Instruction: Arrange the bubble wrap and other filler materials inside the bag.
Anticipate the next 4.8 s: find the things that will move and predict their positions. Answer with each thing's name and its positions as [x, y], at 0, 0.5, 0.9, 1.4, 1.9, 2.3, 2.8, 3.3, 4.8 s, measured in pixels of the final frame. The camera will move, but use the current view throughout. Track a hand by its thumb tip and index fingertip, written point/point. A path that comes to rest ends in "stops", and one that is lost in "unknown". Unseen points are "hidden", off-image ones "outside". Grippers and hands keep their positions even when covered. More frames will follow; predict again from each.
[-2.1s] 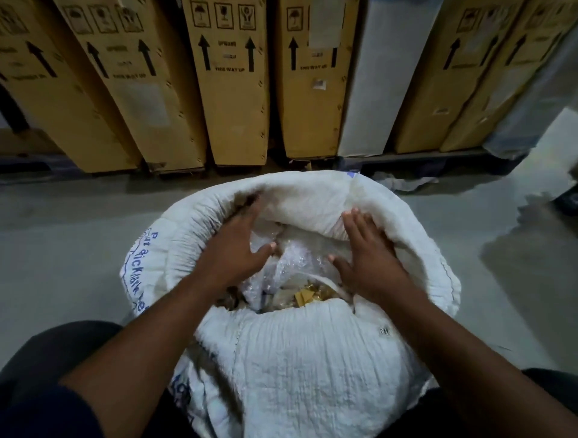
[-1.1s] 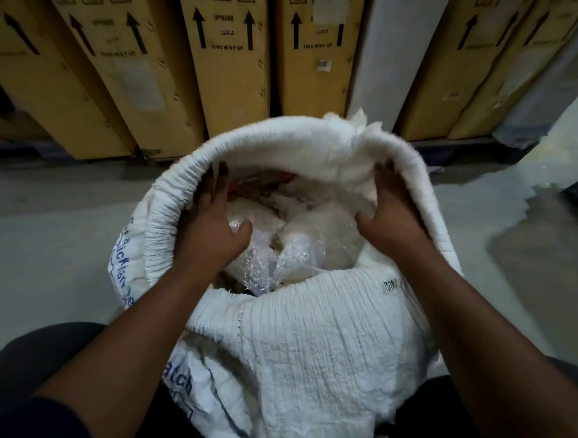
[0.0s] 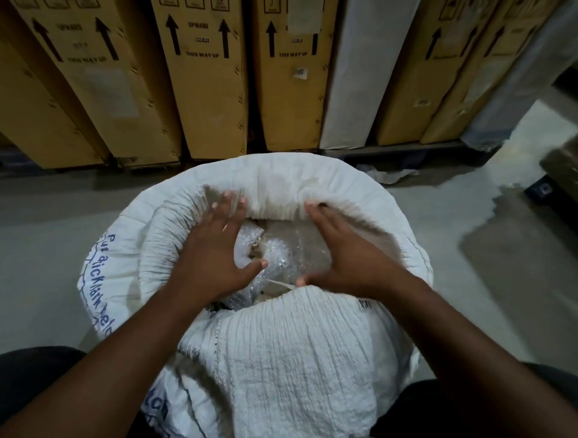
white woven sack: [257, 294] [247, 283] [247, 278] [252, 273] [257, 281] [263, 284] [263, 286] [260, 277] [264, 286]
left hand: [267, 259]/[241, 194] [271, 275]/[244, 204] [272, 271]/[242, 204] [268, 270]/[242, 207] [269, 280]/[244, 208] [275, 268]/[241, 202] [265, 253]/[227, 198] [264, 253]/[228, 197] [239, 240]/[194, 178]
right hand: [296, 282]/[310, 199] [288, 323]/[259, 307] unknown

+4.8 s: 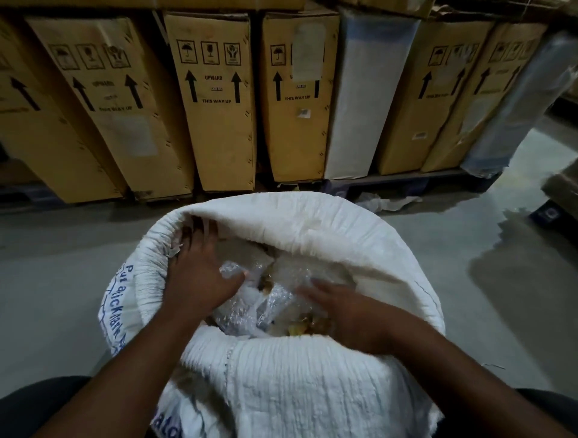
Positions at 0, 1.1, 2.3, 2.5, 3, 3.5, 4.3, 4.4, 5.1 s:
white woven sack: [273, 316] [283, 321] [281, 351] [281, 332] [284, 322] [282, 330] [267, 320] stops
clear bubble wrap filler: [275, 291] [285, 277] [277, 290] stops
left hand: [248, 271]/[208, 214] [250, 274]/[250, 269] [226, 270]/[217, 243] [237, 278]/[223, 237] [251, 277]/[212, 217] [278, 292]/[244, 227] [278, 300]/[246, 236] [277, 308]/[247, 242] [259, 293]/[233, 235]
right hand: [313, 329]/[295, 281] [333, 320]/[322, 285] [308, 292]/[322, 282] [298, 287]/[300, 276] [334, 248]/[359, 195] [301, 289]/[327, 226] [297, 293]/[318, 231] [308, 298]/[328, 236] [317, 286]/[322, 251]

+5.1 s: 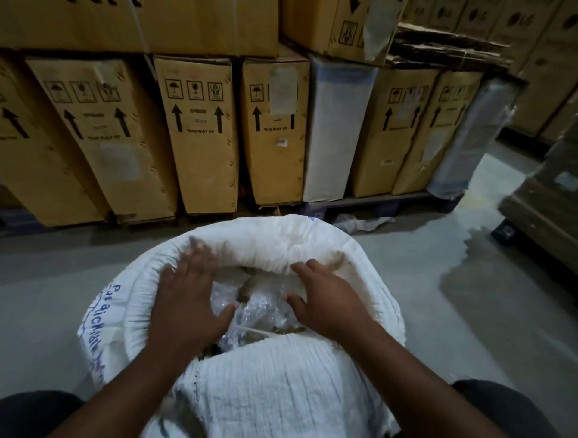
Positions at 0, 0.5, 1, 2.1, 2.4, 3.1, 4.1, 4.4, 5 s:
white woven sack: [242, 329] [244, 324] [246, 320] [247, 371] [248, 358] [232, 339] [233, 326] [241, 324] [247, 327]
clear bubble wrap filler: [255, 303] [255, 303] [255, 303] [255, 303] [255, 303] [255, 303] [255, 303] [255, 303] [233, 294]
left hand: [235, 303]/[212, 251] [230, 300]/[217, 253] [209, 267]/[173, 223] [243, 311]/[238, 309] [230, 304]/[193, 262] [229, 307]/[189, 256] [222, 288]/[208, 251] [219, 277]/[189, 231] [215, 261]/[184, 239]
right hand: [287, 295]/[292, 263] [287, 287]/[293, 269] [299, 251]/[316, 211] [268, 334]/[288, 348] [270, 313]/[282, 274] [299, 284]/[315, 233] [270, 271]/[281, 275] [266, 274]/[272, 229] [259, 276]/[270, 253]

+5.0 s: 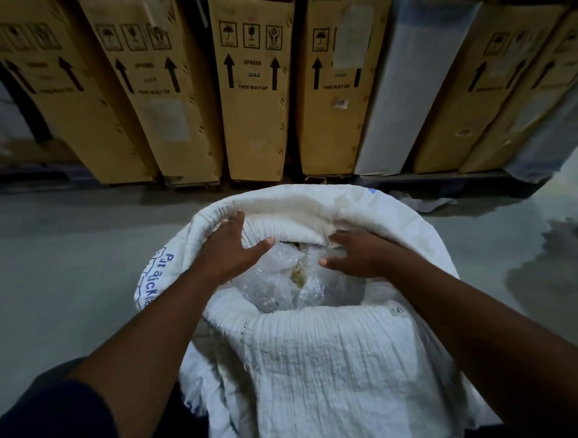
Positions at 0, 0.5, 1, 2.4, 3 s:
white woven sack: [303, 312] [327, 330] [312, 346] [320, 331] [340, 335]
clear bubble wrap filler: [296, 278] [325, 320] stops
left hand: [273, 237]/[238, 209] [270, 307]/[238, 237] [265, 325]/[227, 240] [272, 334]/[256, 263] [223, 299]/[235, 216]
right hand: [319, 258]/[329, 232] [408, 302]/[418, 246] outside/[311, 387] [355, 329]/[354, 259] [428, 327]/[426, 235]

